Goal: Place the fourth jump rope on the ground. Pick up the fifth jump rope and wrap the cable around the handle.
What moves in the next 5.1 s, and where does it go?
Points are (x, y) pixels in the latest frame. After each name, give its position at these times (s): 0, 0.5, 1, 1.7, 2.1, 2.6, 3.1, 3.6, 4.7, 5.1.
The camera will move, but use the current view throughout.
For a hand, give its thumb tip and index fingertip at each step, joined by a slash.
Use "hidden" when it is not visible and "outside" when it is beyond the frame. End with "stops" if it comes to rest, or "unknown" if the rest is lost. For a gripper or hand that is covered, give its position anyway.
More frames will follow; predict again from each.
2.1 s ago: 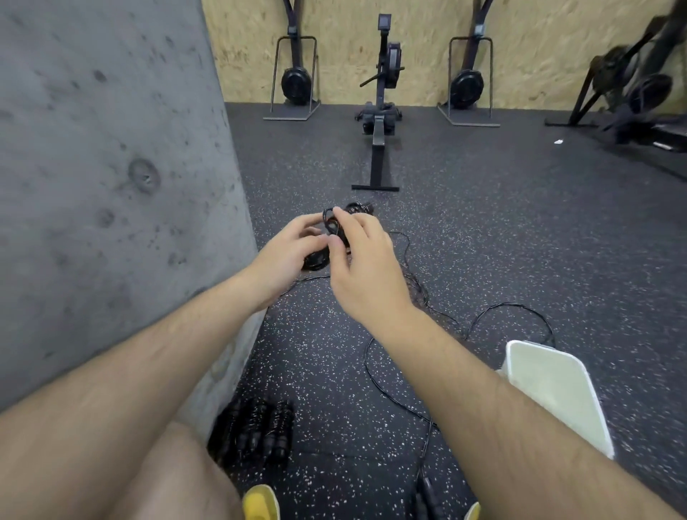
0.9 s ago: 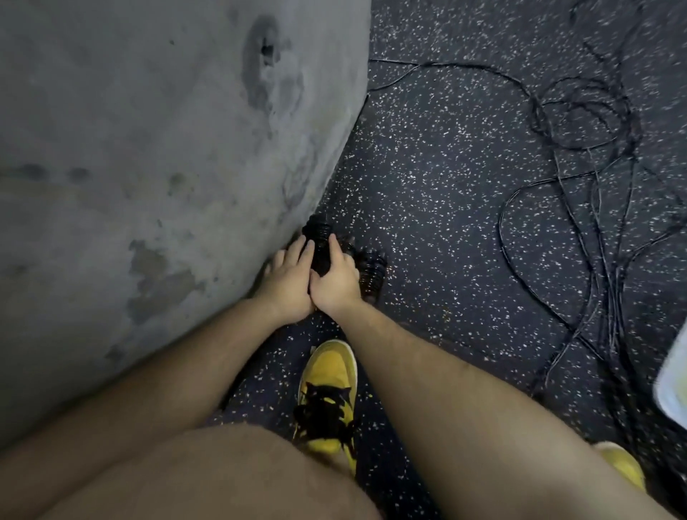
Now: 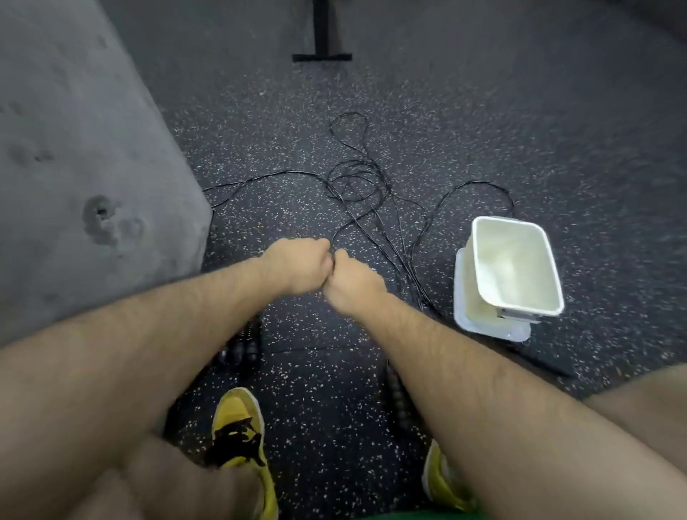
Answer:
black jump rope with foam handles: (399, 395) (399, 395) (398, 386) (377, 339) (335, 257) (303, 189) (346, 125) (314, 109) (314, 59) (322, 78)
left hand: (328, 251)/(318, 261) (389, 358)/(383, 365) (395, 355)/(390, 361) (373, 280)/(377, 286) (359, 167)/(361, 168) (325, 97)/(338, 100) (361, 92)/(353, 98) (343, 70)/(331, 72) (342, 107)/(334, 71) (297, 27)/(343, 60)
right hand: (326, 271)/(337, 269) (407, 372)/(415, 367) (408, 357)/(404, 369) (383, 300)/(378, 295) (352, 198)/(362, 206) (345, 90)/(331, 106) (380, 34)/(371, 31) (347, 65)/(346, 74) (375, 40)/(356, 56) (306, 77)/(314, 60)

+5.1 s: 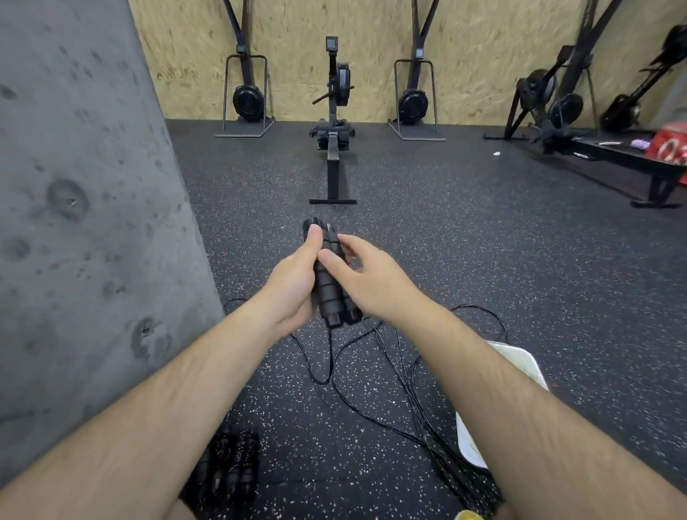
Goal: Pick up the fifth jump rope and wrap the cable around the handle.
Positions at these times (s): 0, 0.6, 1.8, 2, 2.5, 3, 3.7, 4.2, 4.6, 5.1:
black jump rope with foam handles: (332, 277) (341, 284) (332, 246) (328, 243) (281, 252) (282, 284) (324, 304) (330, 317) (308, 265) (330, 326)
left hand: (318, 230)/(346, 244) (350, 315)/(339, 237) (337, 279)/(319, 214) (330, 277)/(311, 213) (280, 284)/(269, 223) (281, 306)/(275, 253) (326, 330)/(342, 279) (323, 336)/(327, 282) (304, 288)/(301, 238) (324, 346)/(331, 297)
right hand: (322, 259)/(327, 245) (344, 314)/(334, 269) (260, 322)/(273, 287) (229, 323)/(239, 304) (256, 299)/(254, 313) (336, 282)/(336, 292) (359, 284)/(364, 292) (364, 276)/(355, 274) (327, 315)/(334, 334) (346, 297)/(343, 296)

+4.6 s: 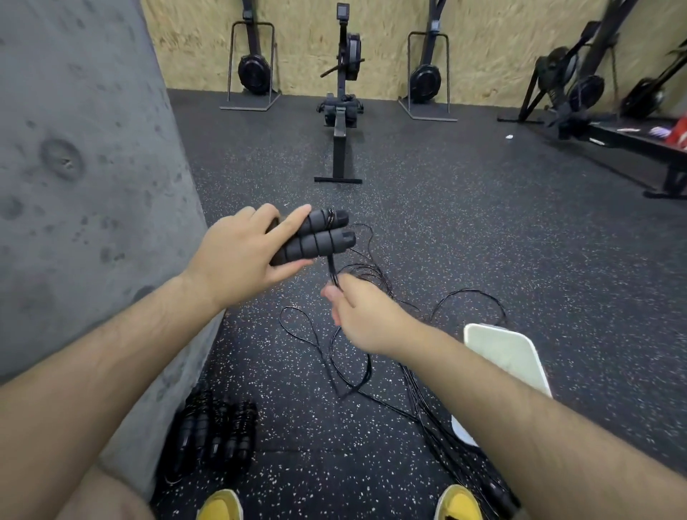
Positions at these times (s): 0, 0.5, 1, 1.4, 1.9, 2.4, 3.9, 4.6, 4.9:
black jump rope with foam handles: (308, 236) (329, 299) (317, 253) (324, 298) (332, 251) (316, 292) (347, 299) (333, 236) (315, 271)
left hand: (304, 260)/(302, 208) (322, 319)/(331, 270) (313, 275)/(315, 216) (317, 316)/(329, 266) (327, 284)/(325, 219) (316, 302)/(327, 264) (337, 296)/(352, 270) (334, 256)/(326, 207) (313, 267)/(318, 243)
right hand: (326, 288)/(333, 307) (347, 270)/(344, 270) (321, 301)/(326, 320) (334, 272)/(340, 270) (334, 282)/(329, 302) (324, 280)/(333, 281) (333, 283)/(342, 271) (311, 296)/(307, 319) (318, 285)/(324, 284)

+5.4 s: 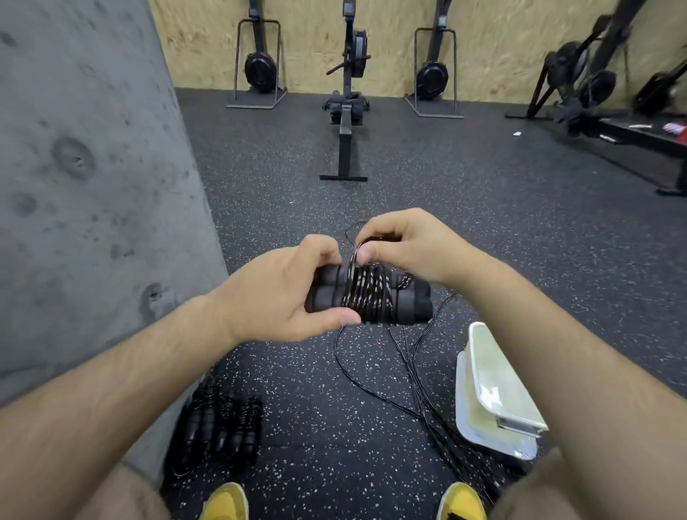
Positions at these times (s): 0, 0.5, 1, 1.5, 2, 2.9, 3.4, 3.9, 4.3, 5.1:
black jump rope with foam handles: (367, 294) (336, 244) (326, 273) (396, 363) (307, 187) (295, 190) (294, 198) (305, 193) (300, 192) (296, 193)
left hand: (357, 310)/(336, 254) (337, 258)/(325, 222) (324, 279)/(334, 242) (370, 333)/(335, 339) (308, 205)/(300, 183) (268, 183)/(314, 195) (265, 186)/(309, 202) (286, 182)/(301, 153) (307, 221)/(299, 168) (328, 247)/(307, 176)
right hand: (348, 257)/(353, 255) (305, 294)/(314, 304) (324, 277)/(342, 275) (351, 251)/(368, 260) (325, 237)/(312, 241) (332, 216)/(324, 214) (336, 222)/(325, 213) (336, 232)/(328, 228) (335, 232)/(319, 205) (325, 231)/(307, 226)

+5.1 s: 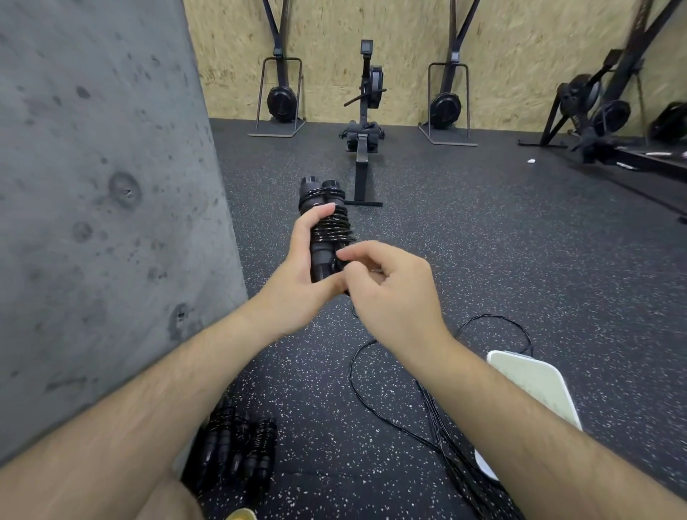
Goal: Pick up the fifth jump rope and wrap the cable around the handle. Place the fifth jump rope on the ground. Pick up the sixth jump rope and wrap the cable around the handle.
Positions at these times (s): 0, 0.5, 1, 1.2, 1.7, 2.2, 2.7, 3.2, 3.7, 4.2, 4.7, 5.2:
black jump rope with foam handles: (326, 227) (337, 226) (333, 240) (323, 236) (262, 265) (216, 374) (217, 432) (260, 437) (275, 445) (291, 454) stops
left hand: (354, 276)/(336, 211) (348, 281)/(349, 216) (336, 296)/(348, 229) (318, 291)/(309, 205) (262, 291)/(258, 248) (210, 382)/(206, 362) (212, 447)/(211, 417) (257, 451)/(252, 419) (274, 416)/(275, 398) (390, 385)/(390, 385) (437, 457)/(431, 461) (446, 456)/(447, 458)
right hand: (353, 263)/(336, 257) (345, 256)/(350, 282) (321, 262)/(326, 271) (300, 262)/(336, 245) (243, 267)/(255, 241) (210, 362)/(225, 362) (210, 428)/(214, 421) (252, 428)/(259, 429) (283, 403)/(286, 401) (401, 386)/(413, 392) (454, 467)/(456, 463) (451, 488)/(454, 475)

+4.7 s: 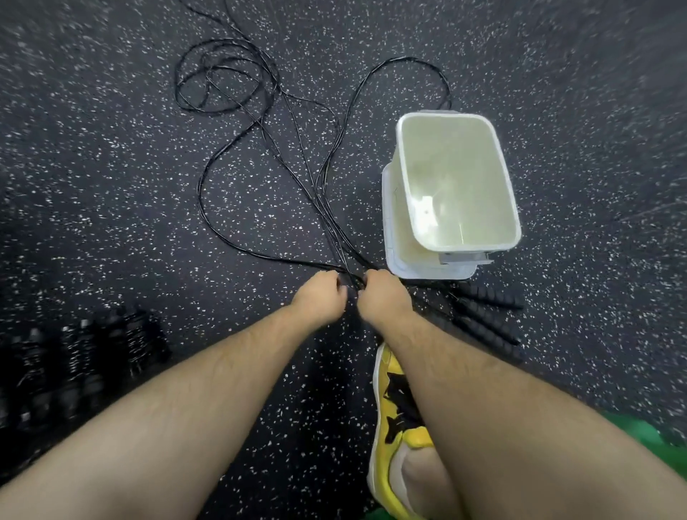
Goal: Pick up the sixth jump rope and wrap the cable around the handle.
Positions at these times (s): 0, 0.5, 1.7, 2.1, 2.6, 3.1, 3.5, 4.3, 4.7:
black jump rope with foam handles: hidden (362, 320) outside outside outside outside hidden hidden hidden
left hand: (342, 285)/(336, 290) (354, 278)/(355, 279) unknown
right hand: (363, 292)/(366, 283) (363, 311)/(365, 294) unknown

